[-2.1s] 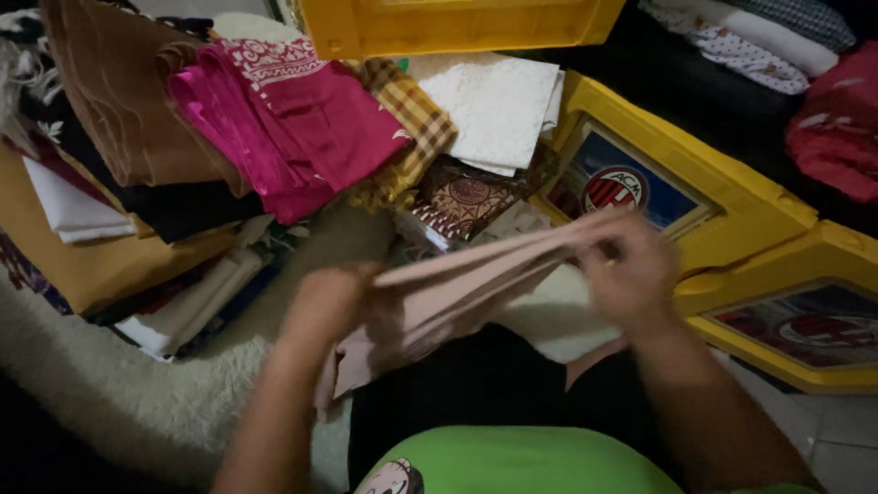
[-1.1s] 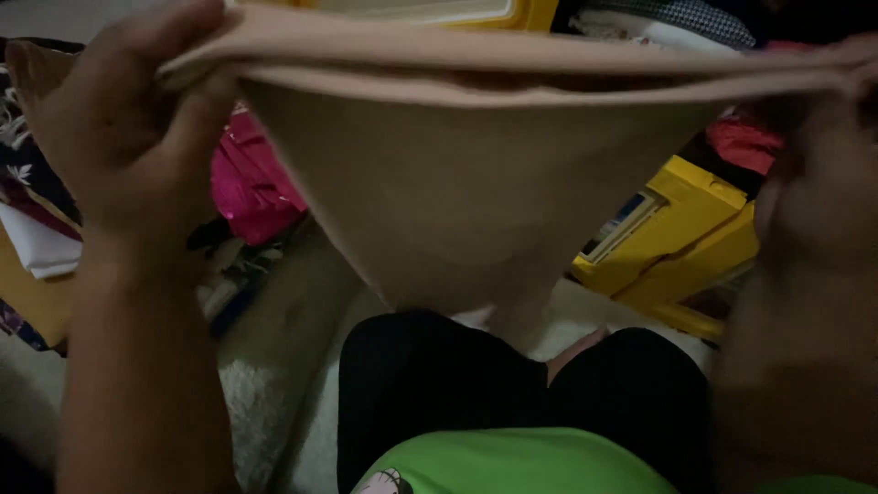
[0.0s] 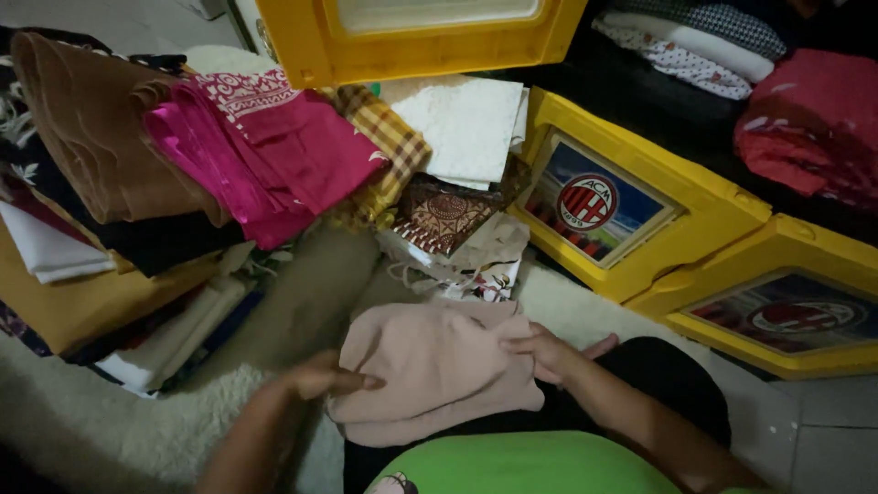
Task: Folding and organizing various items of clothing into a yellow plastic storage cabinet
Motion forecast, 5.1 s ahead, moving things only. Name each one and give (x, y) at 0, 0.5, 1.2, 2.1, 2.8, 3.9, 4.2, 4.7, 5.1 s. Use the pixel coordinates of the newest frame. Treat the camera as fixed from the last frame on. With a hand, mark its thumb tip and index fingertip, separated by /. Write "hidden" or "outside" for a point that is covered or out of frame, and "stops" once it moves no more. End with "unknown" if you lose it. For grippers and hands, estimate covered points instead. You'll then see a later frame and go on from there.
pale pink cloth: (436, 368) (432, 359) (511, 297) (461, 319) (447, 337) (445, 295) (446, 295) (421, 279) (410, 279)
left hand: (365, 372)/(372, 359) (357, 353)/(362, 344) (341, 279)/(348, 272) (355, 348)/(369, 309) (386, 362)/(417, 338) (319, 311)/(336, 258) (323, 317)/(346, 262) (299, 284)/(300, 229) (275, 284)/(265, 226)
right hand: (509, 339)/(493, 324) (493, 344)/(481, 330) (579, 269)/(582, 243) (551, 281)/(543, 259) (532, 318)/(522, 284) (578, 263)/(563, 232) (576, 245)/(559, 220) (565, 233)/(549, 211) (545, 246)/(525, 222)

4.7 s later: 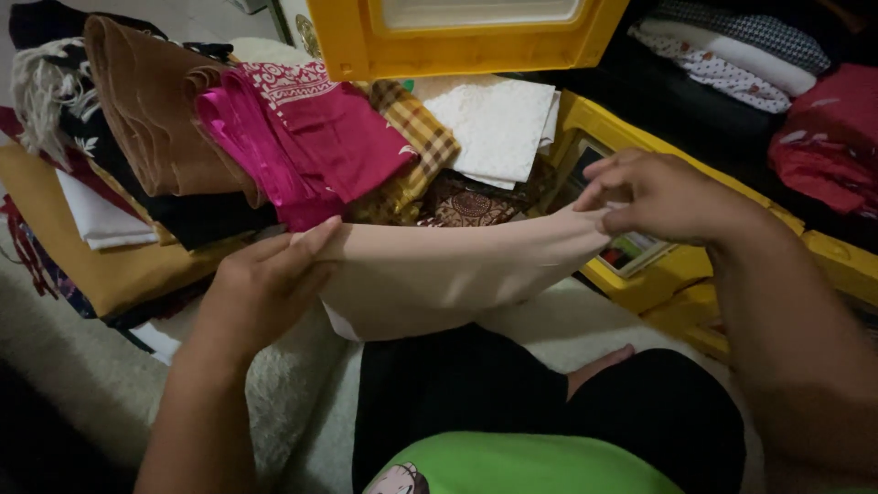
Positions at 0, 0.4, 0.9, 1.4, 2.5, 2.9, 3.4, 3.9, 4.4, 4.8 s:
pale pink cloth: (450, 272) (439, 271) (439, 261) (423, 258) (428, 262) (451, 368) (445, 349) (428, 346) (418, 298) (427, 348)
left hand: (332, 271)/(334, 217) (308, 270)/(302, 213) (312, 273)/(312, 222) (322, 267)/(297, 191) (300, 308)/(305, 282) (362, 471)/(372, 465) (371, 327)/(379, 322) (358, 355)/(358, 348) (314, 302)/(326, 305) (342, 361)/(337, 376)
right hand: (600, 230)/(584, 208) (578, 244)/(558, 218) (569, 200)/(550, 192) (551, 190)/(548, 162) (567, 226)/(531, 204) (577, 402)/(554, 397) (514, 312)/(509, 308) (510, 334)/(501, 325) (517, 276)/(508, 271) (510, 339)/(503, 328)

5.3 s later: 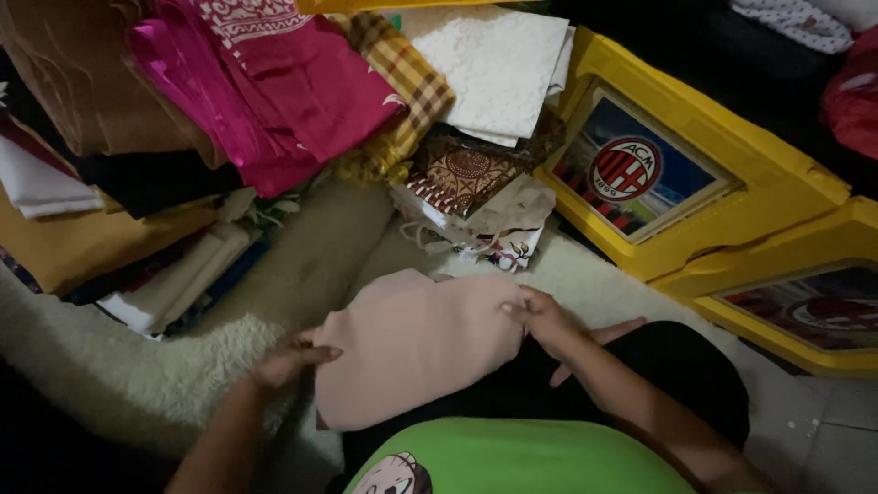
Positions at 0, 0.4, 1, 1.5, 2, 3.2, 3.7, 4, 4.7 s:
pale pink cloth: (416, 346) (415, 336) (432, 339) (418, 329) (409, 217) (413, 336) (413, 341) (418, 340) outside
left hand: (333, 352)/(344, 339) (344, 352)/(351, 329) (422, 280)/(413, 273) (402, 289)/(411, 267) (355, 263)/(359, 205) (368, 315)/(359, 287) (359, 346)/(349, 357) (391, 352)/(387, 339) (842, 133)/outside
right hand: (503, 306)/(497, 295) (492, 307)/(503, 290) (477, 363)/(467, 351) (481, 311)/(483, 291) (485, 272)/(489, 234) (460, 333)/(463, 286) (445, 339)/(456, 306) (449, 339)/(446, 299) outside

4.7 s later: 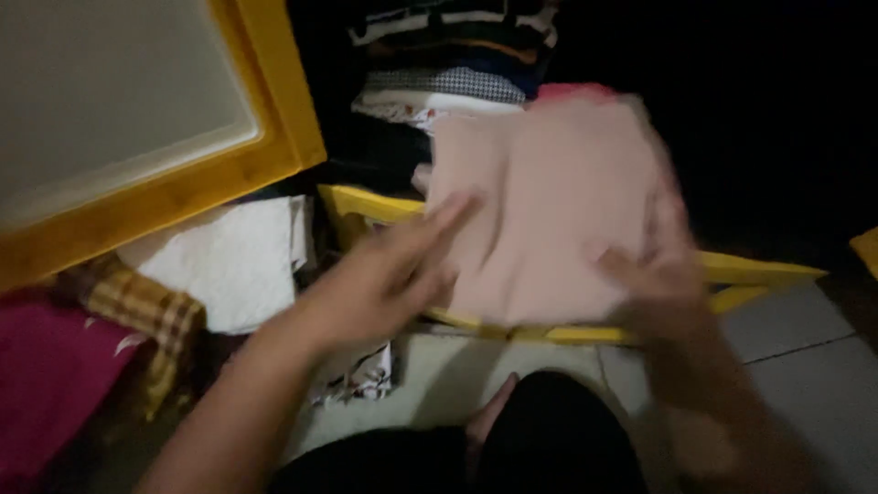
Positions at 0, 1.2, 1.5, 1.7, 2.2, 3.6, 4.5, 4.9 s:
pale pink cloth: (542, 213) (519, 128) (503, 167) stops
crimson floral batik cloth: (62, 370) (62, 370) (62, 370) (62, 370) (2, 380) (261, 331) (319, 350) (325, 413)
left hand: (447, 275)/(466, 195) (493, 229)/(509, 166) (426, 322)/(445, 275) (349, 395)/(353, 341) outside/(151, 484) (135, 461)/(107, 415) (301, 477)/(216, 379) (295, 427)/(302, 386)
right hand: (589, 251)/(633, 168) (572, 170)/(576, 150) unknown

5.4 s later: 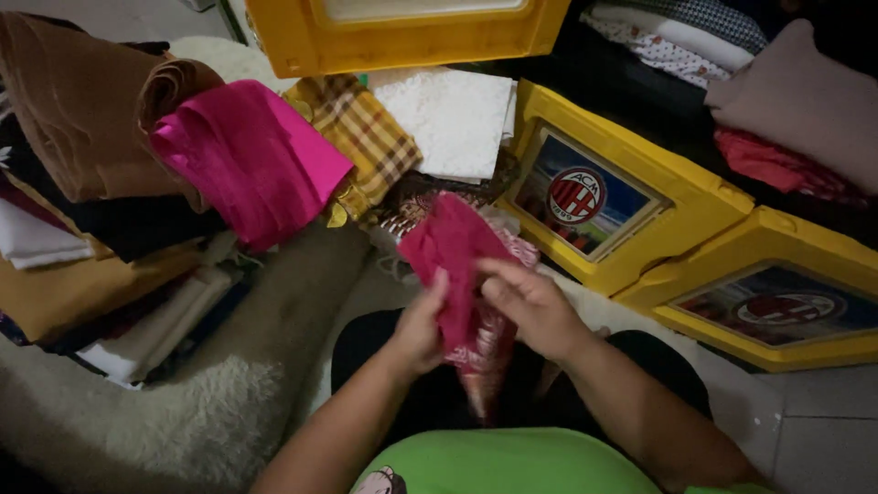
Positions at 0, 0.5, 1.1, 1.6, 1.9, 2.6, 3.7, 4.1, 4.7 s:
crimson floral batik cloth: (464, 281) (443, 274) (458, 276) (472, 293) (441, 281) (380, 363) (386, 352) (373, 247) (371, 367)
left hand: (452, 285)/(479, 276) (420, 279)/(473, 270) (479, 334)/(484, 297) (458, 312)/(476, 295) (299, 277)/(301, 252) (377, 378)/(378, 349) (323, 355)/(342, 246) (190, 242)/(223, 191) (248, 357)/(266, 347)
right hand: (499, 279)/(480, 265) (464, 335)/(466, 300) (480, 319)/(468, 302) (499, 301)/(483, 280) (593, 225)/(585, 232) (430, 377)/(423, 335) (518, 318)/(502, 295) (551, 260)/(559, 241) (463, 316)/(455, 315)

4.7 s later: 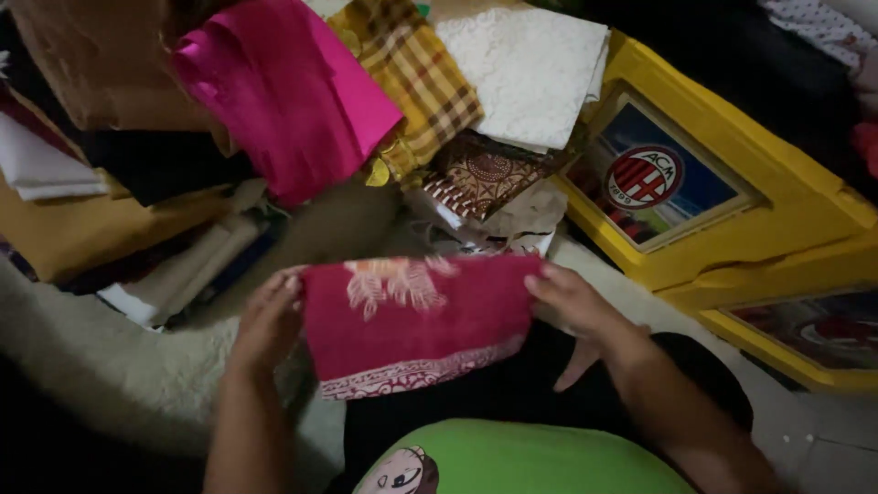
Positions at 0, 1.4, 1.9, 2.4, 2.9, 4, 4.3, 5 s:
crimson floral batik cloth: (416, 322) (431, 336) (464, 293) (447, 341) (443, 324) (426, 329) (438, 338) (406, 334)
left hand: (296, 290)/(313, 282) (443, 282)/(418, 282) (412, 272)/(426, 272) (384, 367)/(411, 343) (389, 315)/(397, 333) (447, 338)/(445, 290) (407, 324)/(383, 281) (404, 322)/(408, 290)
right hand: (521, 289)/(508, 284) (495, 346)/(494, 322) (538, 308)/(500, 270) (521, 369)/(469, 353) (483, 302)/(480, 301) (445, 331)/(447, 289) (462, 311)/(486, 276) (435, 356)/(427, 332)

